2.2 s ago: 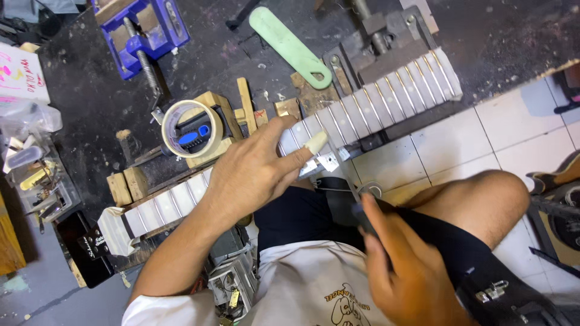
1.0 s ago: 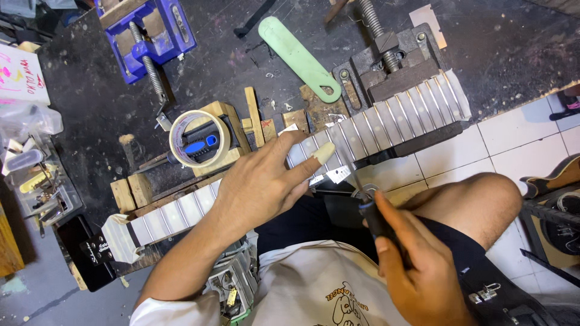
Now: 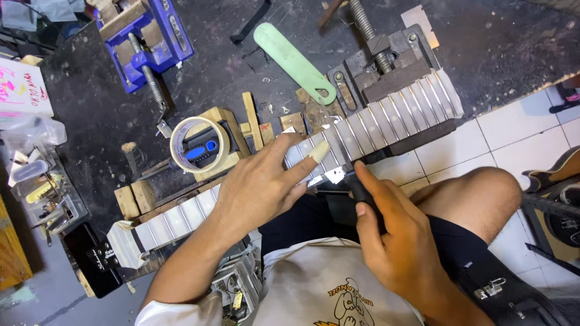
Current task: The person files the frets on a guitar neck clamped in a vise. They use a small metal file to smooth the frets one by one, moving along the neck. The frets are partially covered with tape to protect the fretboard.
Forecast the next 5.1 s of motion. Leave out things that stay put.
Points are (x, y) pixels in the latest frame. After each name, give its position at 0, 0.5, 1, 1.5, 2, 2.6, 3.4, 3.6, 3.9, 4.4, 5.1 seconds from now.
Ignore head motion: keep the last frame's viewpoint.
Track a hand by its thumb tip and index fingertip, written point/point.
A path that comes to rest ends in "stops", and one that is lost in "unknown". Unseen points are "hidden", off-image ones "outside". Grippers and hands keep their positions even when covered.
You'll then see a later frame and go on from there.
metal file with black and blue handle: (348, 169) (340, 172) (354, 179) (348, 183) (347, 166) (336, 162) (356, 200) (336, 165) (345, 187) (338, 166) (347, 199)
right hand: (364, 205)/(359, 164) (352, 218)/(343, 175) (377, 217)/(365, 178) (368, 225)/(358, 182) (371, 204)/(359, 163) (356, 200)/(346, 157) (377, 240)/(365, 198) (354, 203)/(344, 161) (365, 231)/(354, 194) (342, 214)/(332, 171) (353, 242)/(350, 207)

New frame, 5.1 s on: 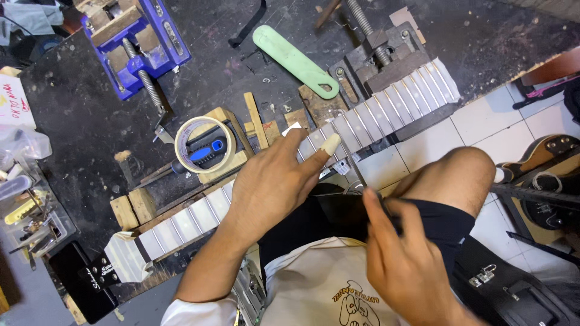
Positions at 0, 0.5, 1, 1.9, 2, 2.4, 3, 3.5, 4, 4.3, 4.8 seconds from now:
metal file with black and blue handle: (364, 186) (382, 172) (359, 164) (373, 184) (354, 155) (355, 153) (388, 151) (378, 162) (382, 162) (382, 164) (379, 168)
left hand: (320, 171)/(320, 153) (319, 171)/(318, 151) (315, 172)/(326, 139) (314, 176)/(323, 145) (316, 176)/(325, 141) (315, 174)/(323, 141) (323, 148)/(320, 147) (345, 118)/(338, 106) (343, 113)/(336, 103) (339, 113)/(334, 105) (335, 113)/(329, 106)
right hand: (373, 227)/(369, 192) (401, 211)/(399, 172) (372, 197)/(365, 160) (398, 220)/(386, 183) (367, 187)/(360, 149) (370, 189)/(362, 149) (404, 189)/(404, 143) (395, 200)/(398, 154) (398, 199)/(401, 156) (399, 200)/(402, 157) (397, 202)/(395, 162)

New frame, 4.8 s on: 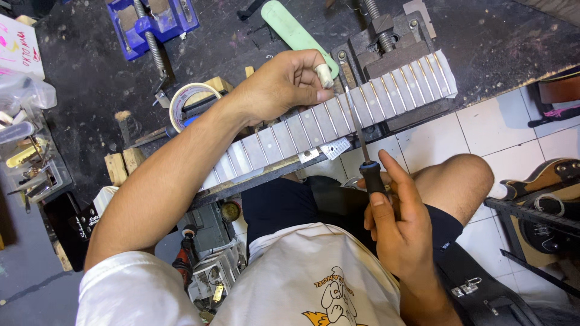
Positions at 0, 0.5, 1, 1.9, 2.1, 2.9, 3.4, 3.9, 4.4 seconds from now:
metal file with black and blue handle: (366, 157) (365, 155) (363, 157) (366, 158) (367, 158) (369, 129) (375, 163) (375, 149) (377, 152)
strip of masking tape: (337, 118) (337, 118) (337, 118) (340, 116) (341, 120) (345, 131) (354, 165) (352, 142) (351, 140)
left hand: (331, 97)/(326, 88) (326, 97)/(323, 92) (336, 91)/(323, 86) (333, 95)/(325, 81) (340, 110)/(328, 86) (346, 127)/(328, 108) (343, 152)/(359, 146) (347, 131)/(335, 119) (347, 131)/(335, 118)
right hand: (379, 193)/(383, 153) (377, 192)/(383, 152) (375, 193)/(383, 154) (378, 196)/(387, 156) (378, 195)/(387, 154) (341, 144)/(349, 146) (344, 179)/(351, 169) (351, 159)/(355, 139) (350, 153)/(354, 135)

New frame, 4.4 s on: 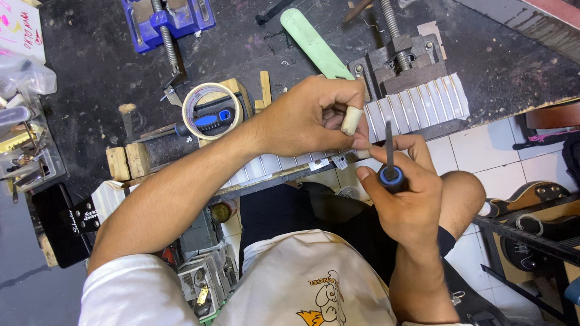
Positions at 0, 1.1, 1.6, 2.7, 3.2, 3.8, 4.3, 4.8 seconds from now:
metal file with black and blue handle: (391, 167) (416, 137) (407, 136) (409, 130) (350, 145) (320, 153) (304, 161) (311, 159)
strip of masking tape: (362, 152) (362, 137) (355, 131) (360, 123) (301, 154) (281, 165) (280, 158) (276, 164)
left hand: (369, 145)/(359, 132) (368, 121)/(343, 114) (357, 105)/(337, 99) (362, 94)/(344, 88) (276, 176)/(271, 150) (266, 163)/(258, 148) stops
right hand: (363, 166)/(370, 148) (370, 149)/(388, 122) (364, 150)/(380, 125) (366, 139)/(377, 117) (311, 153)/(322, 149) (283, 172)/(291, 159) (274, 163)/(280, 161) (274, 166)/(281, 156)

